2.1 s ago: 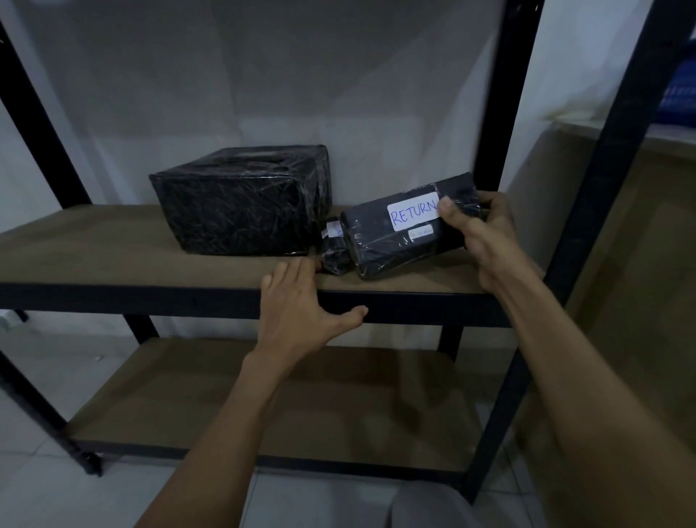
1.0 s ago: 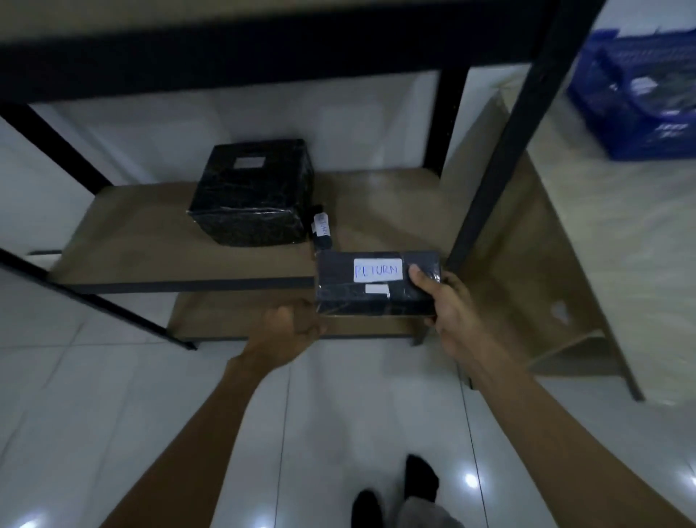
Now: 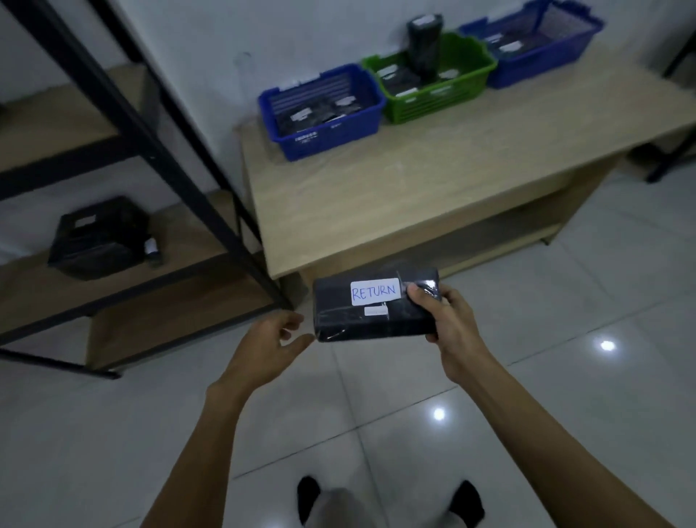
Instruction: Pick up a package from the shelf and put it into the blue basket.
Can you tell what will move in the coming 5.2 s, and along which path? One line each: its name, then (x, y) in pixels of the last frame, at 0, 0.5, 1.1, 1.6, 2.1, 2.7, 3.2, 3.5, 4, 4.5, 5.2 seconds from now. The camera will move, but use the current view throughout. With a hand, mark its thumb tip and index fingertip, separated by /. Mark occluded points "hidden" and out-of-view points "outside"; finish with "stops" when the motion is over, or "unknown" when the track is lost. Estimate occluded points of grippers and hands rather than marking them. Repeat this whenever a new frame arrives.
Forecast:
flat black package with RETURN label: (376, 304) (539, 225) (644, 118) (621, 65) (586, 12) (553, 26) (544, 37) stops
left hand: (311, 334)/(302, 316) (467, 240)/(448, 231) (580, 124)/(558, 119) (580, 80)/(560, 82) (555, 44)/(543, 45) (553, 49)/(541, 50) (563, 49)/(552, 53) (565, 48)/(554, 53) (568, 43)/(553, 54) (557, 27)/(548, 29) (550, 100)/(534, 106)
right hand: (407, 288)/(419, 286) (584, 200)/(583, 205) (689, 88)/(683, 94) (656, 33)/(651, 43) outside outside/(541, 4) (541, 23)/(531, 14) (552, 54)/(539, 35) (548, 50)/(536, 28) (562, 27)/(555, 18) (576, 104)/(565, 95)

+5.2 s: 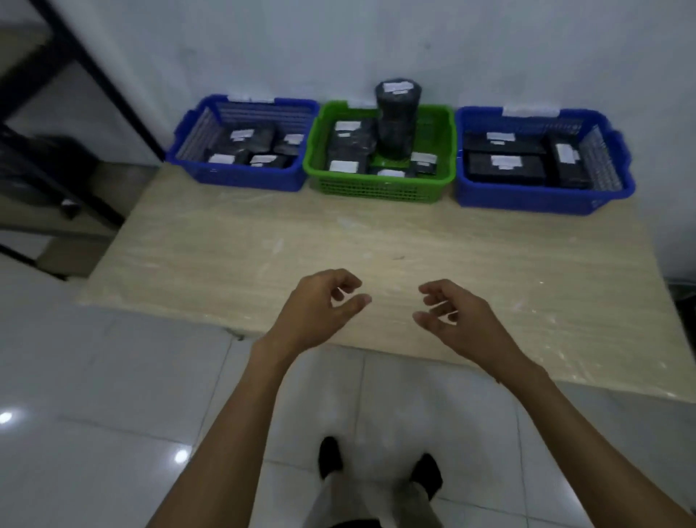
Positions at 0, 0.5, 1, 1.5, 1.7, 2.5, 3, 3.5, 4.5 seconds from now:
small slim black package with RETURN label: hidden (70, 201) (70, 201) (70, 201) (70, 201) (70, 201) (83, 206) (87, 208) (80, 210)
left hand: (369, 296)/(360, 288) (77, 418)/(85, 399) outside outside outside (66, 241)/(56, 212) (70, 236)/(58, 216) stops
right hand: (414, 316)/(417, 293) (146, 410)/(164, 375) (0, 371)/(21, 339) outside outside (48, 209)/(80, 201) (85, 219)/(85, 205) (91, 218)/(90, 203) (84, 221)/(82, 207)

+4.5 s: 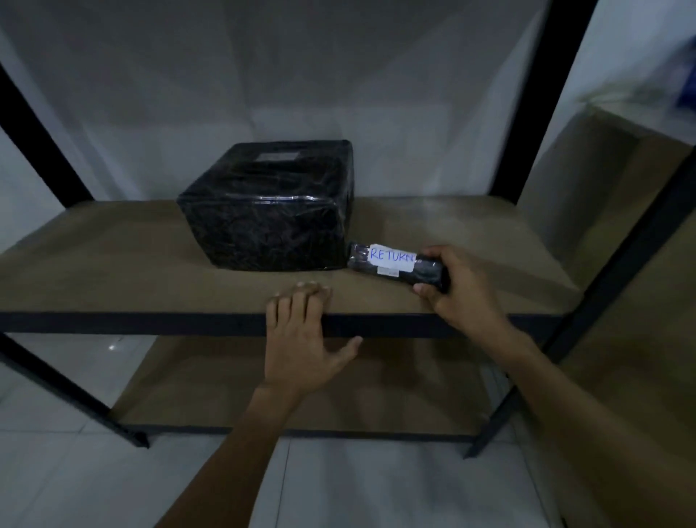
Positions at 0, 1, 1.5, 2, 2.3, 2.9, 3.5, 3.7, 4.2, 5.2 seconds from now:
small slim black package with RETURN label: (398, 265) hidden hidden hidden hidden hidden hidden outside outside outside

